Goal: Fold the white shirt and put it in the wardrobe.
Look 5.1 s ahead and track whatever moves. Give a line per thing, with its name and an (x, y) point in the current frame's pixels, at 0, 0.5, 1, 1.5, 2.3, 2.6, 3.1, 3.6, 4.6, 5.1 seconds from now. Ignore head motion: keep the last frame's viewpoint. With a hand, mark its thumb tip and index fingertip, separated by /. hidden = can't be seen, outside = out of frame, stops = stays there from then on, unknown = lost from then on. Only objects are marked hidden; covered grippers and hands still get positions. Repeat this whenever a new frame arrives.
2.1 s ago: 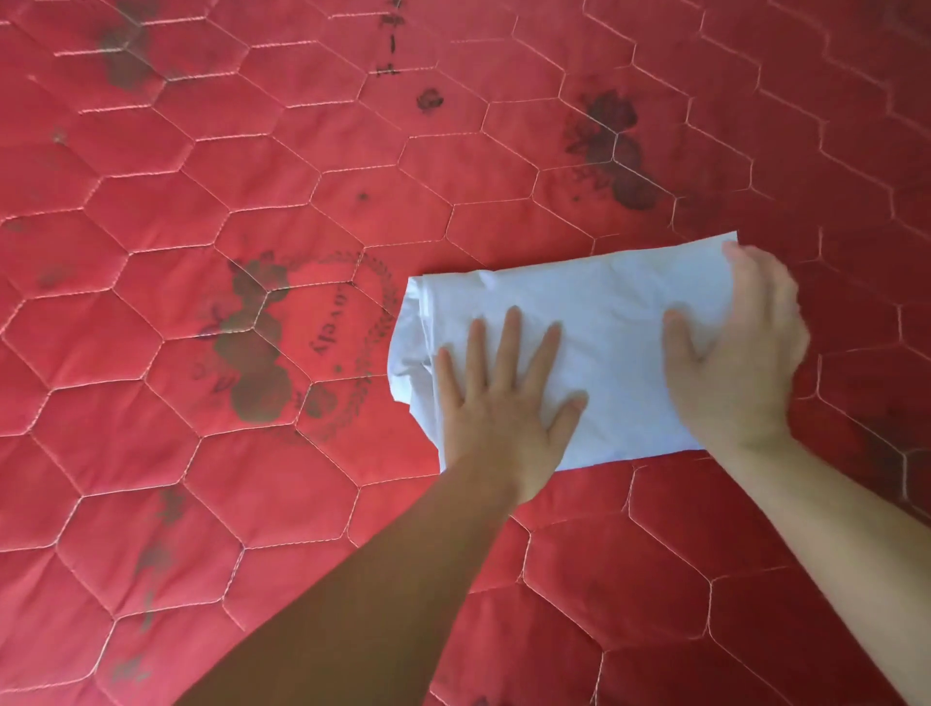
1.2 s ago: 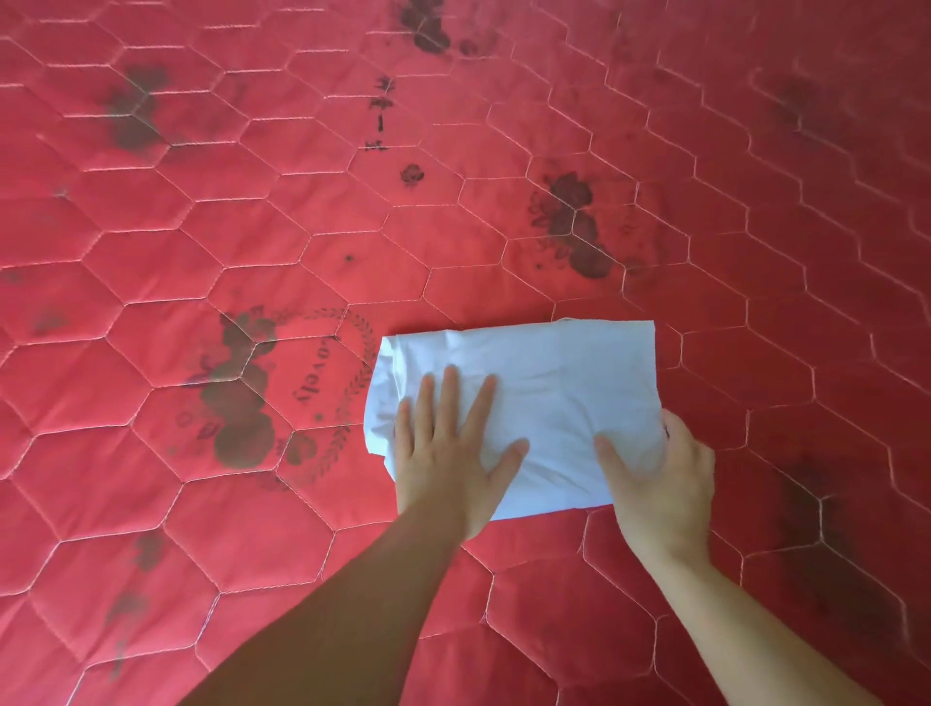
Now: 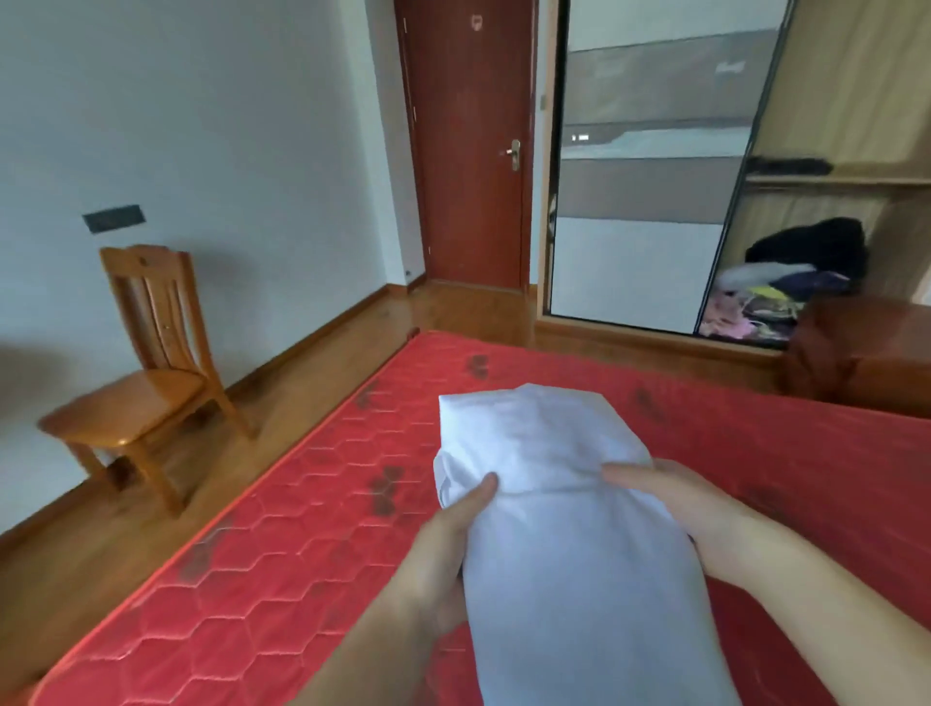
folded white shirt: (567, 539) outside outside outside outside (58, 212) (252, 191) (358, 174) (529, 156) (621, 141)
left hand: (515, 488)/(533, 492) outside outside outside outside (41, 170)/(61, 185) (249, 163)/(256, 170) (355, 150)/(358, 154) (535, 141)/(540, 146) (631, 126)/(638, 132)
right hand: (596, 492)/(579, 492) outside outside outside outside (80, 187)/(68, 192) (265, 169)/(260, 176) (374, 157)/(368, 163) (533, 145)/(538, 153) (627, 130)/(623, 133)

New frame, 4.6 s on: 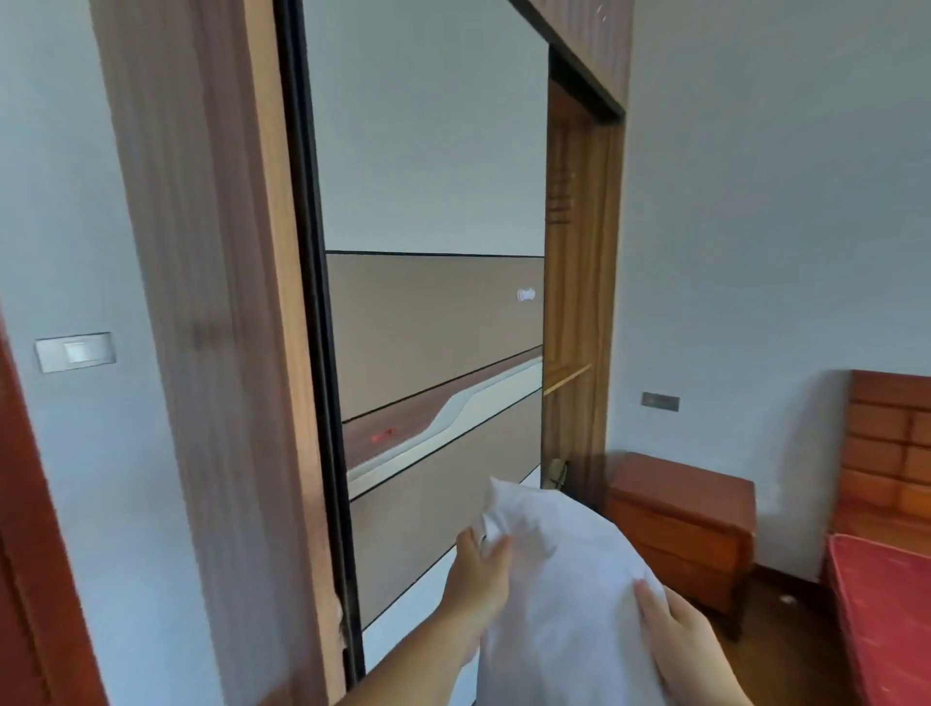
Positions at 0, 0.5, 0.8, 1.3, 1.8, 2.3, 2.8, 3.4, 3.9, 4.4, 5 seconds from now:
folded white shirt: (567, 604) (602, 432) (623, 396) (630, 369) (588, 360) (550, 364) (528, 365) (515, 366) stops
left hand: (505, 534)/(491, 533) (570, 397)/(557, 400) (610, 367)/(604, 377) (614, 349)/(607, 355) (571, 344)/(559, 347) (548, 355)/(536, 345) (545, 361)/(532, 361) (530, 365)/(518, 361) (528, 351)/(520, 351) (534, 340)/(526, 342) (542, 339)/(540, 339)
right hand: (638, 571)/(622, 580) (641, 413)/(632, 419) (653, 381)/(647, 386) (644, 356)/(640, 361) (602, 356)/(596, 356) (556, 357)/(558, 351) (538, 358)/(529, 363) (522, 363)/(517, 361) (532, 353)/(527, 348) (525, 356)/(529, 355) (541, 357)/(535, 356)

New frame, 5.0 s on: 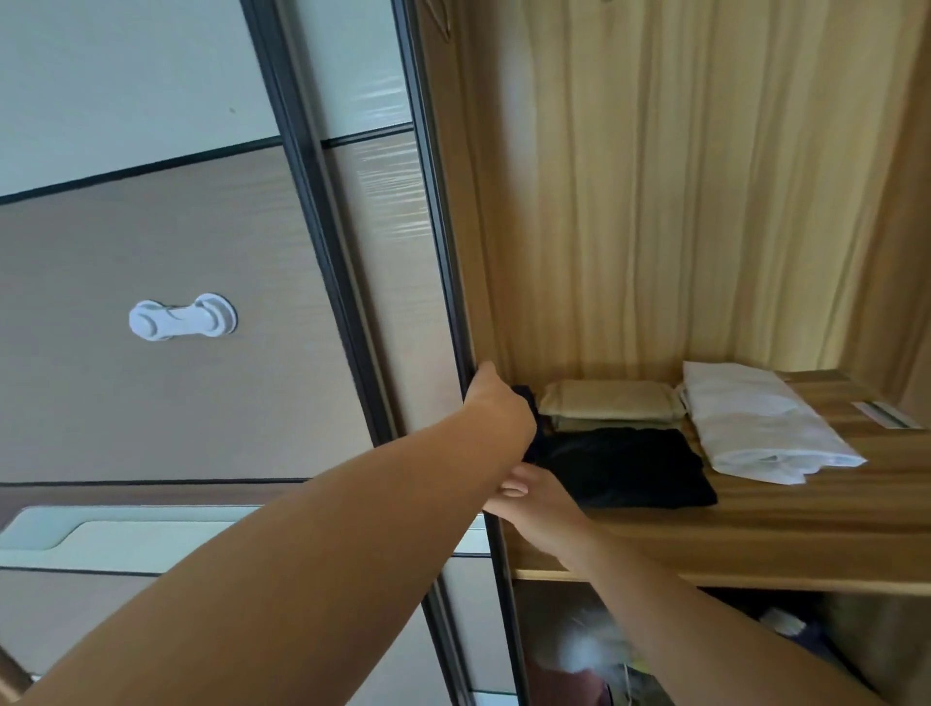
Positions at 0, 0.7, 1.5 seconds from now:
striped sliding wardrobe door: (407, 335) (564, 315) (862, 270)
left hand: (500, 444)/(492, 441) (750, 373)/(747, 373) outside
right hand: (468, 499)/(469, 484) (729, 486)/(711, 460) outside

